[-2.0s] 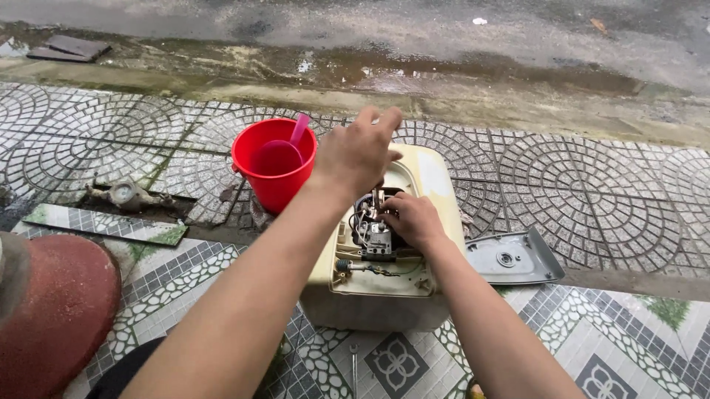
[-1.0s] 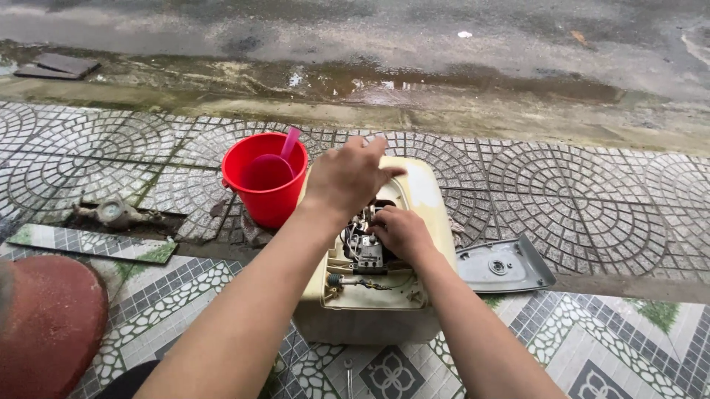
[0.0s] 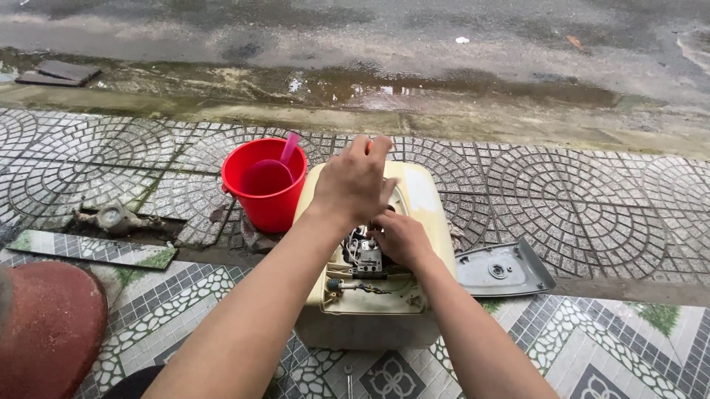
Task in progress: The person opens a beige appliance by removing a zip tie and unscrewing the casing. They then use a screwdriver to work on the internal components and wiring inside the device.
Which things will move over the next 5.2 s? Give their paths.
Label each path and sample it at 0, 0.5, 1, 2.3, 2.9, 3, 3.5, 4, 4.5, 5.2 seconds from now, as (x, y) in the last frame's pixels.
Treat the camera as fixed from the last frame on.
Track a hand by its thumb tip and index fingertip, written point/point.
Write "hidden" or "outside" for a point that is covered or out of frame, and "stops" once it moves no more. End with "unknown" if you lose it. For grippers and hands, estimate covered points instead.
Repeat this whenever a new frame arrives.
orange and dark blue screwdriver: (374, 197) (368, 197) (366, 198) (373, 192) (365, 196) (367, 195) (360, 196) (370, 174) stops
left hand: (393, 182)/(387, 152) (393, 164)/(365, 158) (388, 177)/(370, 159) (378, 181)/(386, 145) (395, 178)/(363, 174) (396, 182)/(362, 175) (384, 164)/(346, 162) (394, 156)/(376, 138) (391, 149)/(381, 129) (392, 154)/(385, 131)
right hand: (369, 232)/(373, 228) (371, 232)/(370, 224) (371, 233)/(371, 228) (372, 234)/(373, 228) (373, 233)/(373, 228) (373, 232)/(373, 227) (373, 234)/(371, 226) (373, 220)/(375, 213) (369, 210)/(369, 205) (367, 207)/(372, 204)

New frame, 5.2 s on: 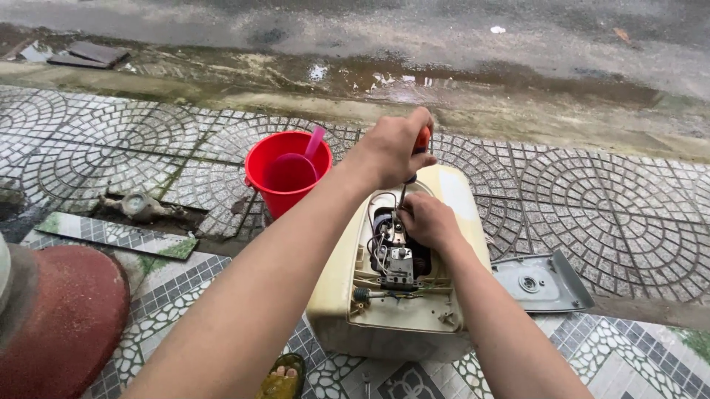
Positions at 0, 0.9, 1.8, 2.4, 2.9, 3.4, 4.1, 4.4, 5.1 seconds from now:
orange and dark blue screwdriver: (409, 177) (409, 173) (409, 171) (408, 171) (409, 171) (410, 171) (407, 167) (402, 165) (411, 169)
left hand: (435, 162)/(429, 136) (442, 141)/(428, 132) (442, 136)/(444, 120) (430, 131)/(443, 116) (435, 135)/(445, 120) (435, 136)/(444, 120) (426, 138)/(437, 121) (417, 135)/(426, 117) (436, 131)/(444, 116)

